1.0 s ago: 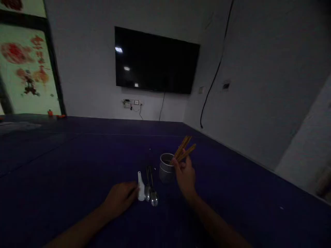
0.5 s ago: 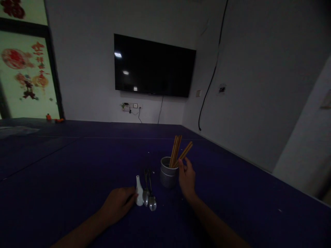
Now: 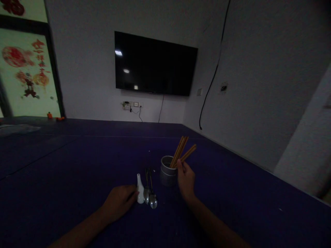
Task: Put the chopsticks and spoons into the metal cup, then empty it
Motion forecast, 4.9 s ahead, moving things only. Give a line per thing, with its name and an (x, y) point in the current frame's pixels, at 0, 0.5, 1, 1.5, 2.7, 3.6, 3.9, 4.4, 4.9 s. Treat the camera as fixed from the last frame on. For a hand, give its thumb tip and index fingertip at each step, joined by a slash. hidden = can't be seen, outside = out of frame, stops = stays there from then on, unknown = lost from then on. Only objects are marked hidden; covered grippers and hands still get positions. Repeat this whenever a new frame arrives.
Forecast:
white ceramic spoon: (140, 190) (140, 190) (140, 188) (133, 189) (131, 183) (131, 179) stops
metal spoon: (147, 189) (147, 189) (147, 189) (145, 187) (142, 188) (143, 186) (142, 185) (141, 185) (139, 182)
metal spoon: (152, 192) (152, 192) (152, 192) (151, 185) (146, 186) (147, 185) (147, 184) (147, 183) (146, 181)
left hand: (138, 193)/(134, 201) (138, 192)/(134, 200) (140, 197)/(145, 187) (136, 189)/(137, 189) (138, 195)/(141, 189) (141, 201)/(145, 192) (141, 200)/(145, 192) (141, 198)/(144, 190) (139, 195)/(142, 188)
right hand: (179, 161)/(175, 164) (178, 178)/(178, 163) (145, 197)/(146, 199) (143, 201)/(146, 195) (145, 200)/(143, 190) (146, 197)/(142, 189) stops

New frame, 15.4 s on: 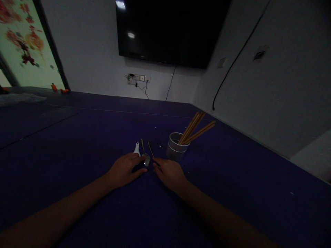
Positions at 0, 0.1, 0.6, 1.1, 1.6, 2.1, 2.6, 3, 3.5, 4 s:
white ceramic spoon: (137, 150) (137, 150) (137, 150) (137, 150) (137, 150) (137, 153) (138, 154) (136, 155) (152, 155) (186, 138)
left hand: (146, 170)/(146, 160) (146, 170)/(146, 160) (146, 171)/(146, 161) (146, 170)/(146, 160) (145, 167)/(146, 161) (140, 157)/(134, 157) (139, 158)/(134, 157) (138, 155)/(133, 161) (145, 166)/(144, 167) (144, 167)/(141, 170)
right hand: (154, 164)/(152, 159) (155, 164)/(152, 160) (155, 164)/(152, 159) (155, 164)/(152, 160) (155, 164)/(152, 160) (156, 161)/(154, 160) (156, 161)/(154, 162) (156, 161)/(154, 160) (155, 162)/(154, 152) (193, 148)/(185, 145)

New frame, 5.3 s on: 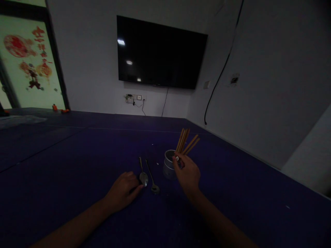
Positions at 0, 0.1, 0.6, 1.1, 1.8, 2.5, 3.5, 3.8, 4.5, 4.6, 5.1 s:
white ceramic spoon: (177, 158) (175, 158) (169, 157) stops
right hand: (174, 157)/(174, 155) (173, 157)/(175, 153) (170, 160)/(172, 154) (160, 174)/(158, 173) (152, 184)/(153, 185) stops

